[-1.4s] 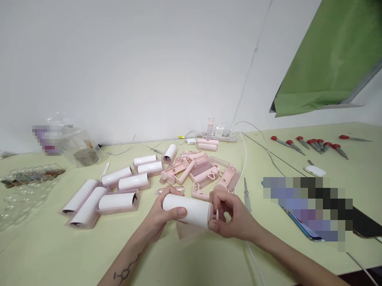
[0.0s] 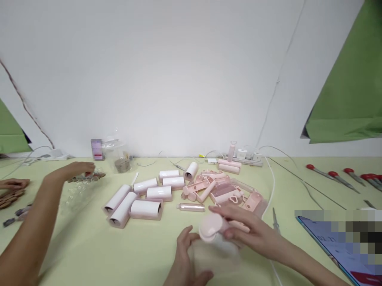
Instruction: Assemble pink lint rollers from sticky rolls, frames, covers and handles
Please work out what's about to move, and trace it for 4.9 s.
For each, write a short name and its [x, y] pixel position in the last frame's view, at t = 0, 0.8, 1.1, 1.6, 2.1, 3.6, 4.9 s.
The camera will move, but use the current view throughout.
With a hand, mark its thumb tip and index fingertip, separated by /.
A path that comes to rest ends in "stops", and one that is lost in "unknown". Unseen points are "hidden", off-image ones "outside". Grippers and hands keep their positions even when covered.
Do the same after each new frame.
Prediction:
white sticky roll: [222, 241] [202, 270] [201, 269] [205, 259] [201, 256] [195, 272] [216, 263]
pink roller frame: [213, 226] [197, 255] [198, 257] [204, 245] [200, 244] [204, 269] [225, 263]
translucent pink cover: [212, 256] [210, 281] [210, 282] [205, 267] [201, 262] outside [212, 271]
translucent pink handle: [192, 207] [192, 207] [192, 207] [188, 209] [205, 232] hidden hidden
left hand: [208, 273]/[192, 229] [206, 282]/[183, 237] [206, 282]/[183, 236] [193, 264]/[191, 244] [191, 263]/[183, 236] [205, 279]/[179, 245] [229, 274]/[210, 246]
right hand: [225, 232]/[212, 210] [204, 261]/[187, 244] [203, 264]/[184, 250] [192, 208]/[190, 204] [206, 236]/[204, 228] [204, 245]/[207, 246] [210, 274]/[223, 247]

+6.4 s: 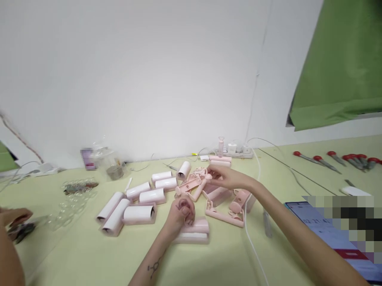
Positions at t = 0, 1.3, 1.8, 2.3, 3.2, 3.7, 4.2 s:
white sticky roll: [192, 236] [193, 238] [195, 241] [196, 243] [218, 180] [230, 169] [228, 169]
pink roller frame: [195, 227] [196, 229] [196, 232] [197, 232] [220, 172] [230, 165] [228, 164]
translucent pink cover: [192, 241] [194, 244] [196, 248] [197, 249] [216, 186] [230, 172] [228, 172]
translucent pink handle: [186, 213] [187, 218] [190, 220] [205, 195] [227, 159] [231, 154] [228, 152]
pink handle cap with loop: [208, 176] [179, 199] [185, 199] [184, 201] [236, 143] [231, 143] [229, 142]
white sticky roll: [139, 214] [139, 214] [139, 214] [139, 214] [139, 214] [141, 213] [170, 226]
translucent pink cover: [140, 222] [140, 222] [140, 222] [140, 222] [140, 222] [146, 222] [172, 237]
left hand: [186, 205]/[191, 213] [171, 193]/[194, 208] [186, 196]/[189, 214] [189, 201]/[191, 207] [150, 205]/[149, 196] [145, 206]/[144, 200] [178, 241]/[177, 209]
right hand: [209, 184]/[207, 180] [170, 194]/[159, 199] [176, 205]/[160, 202] [184, 213]/[165, 216] [228, 149]/[229, 142] [224, 145]/[227, 138] [194, 238]/[182, 216]

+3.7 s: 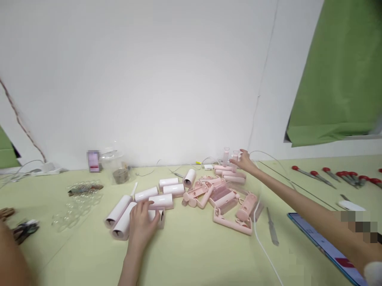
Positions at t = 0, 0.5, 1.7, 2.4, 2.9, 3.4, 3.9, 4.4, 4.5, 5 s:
white sticky roll: [152, 217] [180, 231] [217, 228] [231, 214] [225, 222] [225, 232] [202, 199] [209, 203] [214, 209] [211, 211]
translucent pink cover: [157, 226] [184, 241] [194, 216] [201, 215] stops
round pink end plug: hidden hidden [205, 217] [220, 209] [211, 219] [212, 229] [218, 208] [220, 202] [222, 204] [209, 232]
round pink end plug: hidden hidden [205, 230] [219, 217] [202, 202] [212, 207] [186, 193] [198, 203] [205, 216] [212, 192]
left hand: [155, 210]/[154, 204] [188, 246]/[186, 214] [196, 195]/[196, 196] [199, 219]/[196, 196] [201, 202]/[199, 200] [212, 211]/[215, 205] [191, 198]/[189, 191] [201, 212]/[205, 201] [208, 221]/[212, 210] [196, 207]/[196, 191]
right hand: [229, 155]/[231, 149] [207, 242]/[195, 220] [213, 208]/[204, 214] [228, 199]/[217, 201] [220, 207]/[211, 210] [213, 213]/[212, 232] [226, 196]/[212, 195] [223, 204]/[214, 193] [218, 217]/[217, 193] [213, 237]/[206, 190]

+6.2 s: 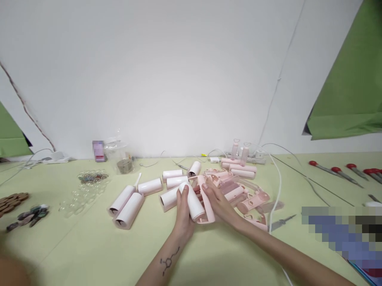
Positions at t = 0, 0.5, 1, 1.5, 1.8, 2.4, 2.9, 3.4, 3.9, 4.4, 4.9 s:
white sticky roll: [192, 201] [196, 205] [210, 211] [223, 223] [224, 227] [220, 224] [222, 201] [206, 229] [212, 233] stops
translucent pink cover: [206, 210] [206, 210] [206, 210] [206, 210] [206, 210] [206, 210] [205, 210] [208, 235] [213, 238] stops
pink roller frame: [207, 200] [209, 204] [219, 209] [235, 224] [235, 230] [232, 224] [228, 193] [205, 219] [212, 222] [213, 221] [210, 220]
translucent pink handle: hidden hidden [192, 188] [192, 188] [192, 188] [192, 188] [192, 188] [192, 188] [192, 190] [205, 176] [214, 206]
left hand: [189, 185]/[190, 186] [195, 188]/[190, 181] [225, 226]/[212, 191] [238, 247]/[229, 209] [237, 250]/[232, 215] [230, 240]/[226, 213] [207, 219]/[203, 193] [205, 239]/[199, 207] [201, 236]/[204, 215] stops
right hand: [203, 185]/[194, 188] [208, 186]/[201, 184] [223, 213]/[216, 206] [240, 231]/[233, 223] [242, 233]/[233, 229] [227, 214]/[233, 220] [227, 191]/[220, 185] [207, 225]/[203, 219] [193, 185]/[190, 184] [202, 182]/[199, 178] [211, 206]/[212, 202]

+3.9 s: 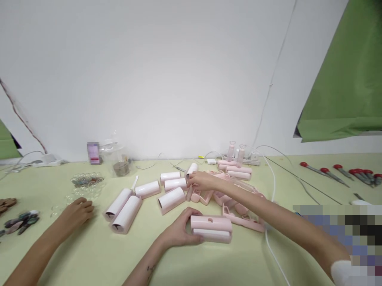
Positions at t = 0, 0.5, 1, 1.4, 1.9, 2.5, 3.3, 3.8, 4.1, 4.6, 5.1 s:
white sticky roll: [211, 234] [212, 233] [212, 231] [211, 232] [212, 231] [211, 233] [217, 243] [214, 251] [215, 252] [210, 234] [210, 231]
translucent pink cover: [212, 240] [212, 239] [212, 237] [212, 238] [213, 236] [212, 238] [219, 248] [215, 258] [215, 258] [210, 239] [211, 236]
pink roller frame: [211, 223] [212, 222] [209, 221] [209, 222] [212, 222] [208, 225] [209, 235] [216, 240] [218, 241] [209, 224] [214, 222]
translucent pink handle: [190, 191] [204, 177] [213, 207] [214, 206] [214, 205] [212, 205] [216, 218] [217, 220] [215, 223] [207, 211] [203, 206]
left hand: [200, 238]/[203, 217] [202, 239]/[203, 217] [202, 236]/[203, 217] [201, 236]/[204, 216] [204, 240]/[202, 216] [203, 239]/[198, 219] [207, 253]/[188, 218] [202, 250]/[201, 212] [200, 252]/[201, 216] [202, 232]/[193, 188] [217, 201]/[205, 214]
right hand: [191, 186]/[189, 186] [200, 184]/[197, 180] [210, 208]/[211, 204] [213, 212]/[215, 207] [216, 213]/[214, 208] [214, 215]/[213, 210] [216, 226]/[212, 223] [221, 237]/[217, 226] [220, 238]/[209, 229] unknown

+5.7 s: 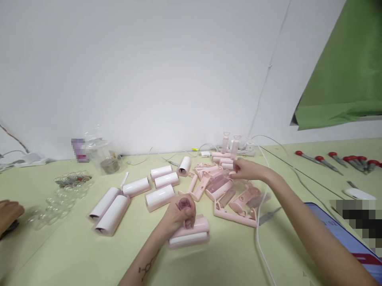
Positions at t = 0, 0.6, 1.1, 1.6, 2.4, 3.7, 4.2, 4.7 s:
white sticky roll: [189, 238] [184, 245] [184, 243] [185, 246] [191, 243] [191, 257] [244, 167] [247, 168]
translucent pink cover: [189, 243] [184, 250] [184, 249] [185, 253] [191, 248] [190, 264] [246, 178] [248, 174]
pink roller frame: [191, 227] [185, 233] [185, 232] [186, 236] [191, 233] [197, 249] [254, 165] [253, 165]
translucent pink handle: [186, 212] [187, 218] [188, 218] [188, 222] [188, 223] [188, 224] [263, 148] [255, 153]
pink handle cap with loop: [233, 172] [184, 199] [189, 199] [185, 199] [186, 202] [186, 209] [277, 134] [259, 142]
left hand: [193, 209]/[191, 215] [186, 212]/[192, 218] [183, 201]/[194, 218] [178, 206]/[193, 222] [182, 200]/[189, 212] [200, 226]/[195, 222] unknown
right hand: [231, 178]/[234, 177] [188, 205]/[173, 196] [183, 198]/[180, 201] [169, 203]/[158, 214] [182, 211]/[161, 205] [177, 222]/[171, 214] [262, 138]/[267, 140] [253, 143]/[264, 137]

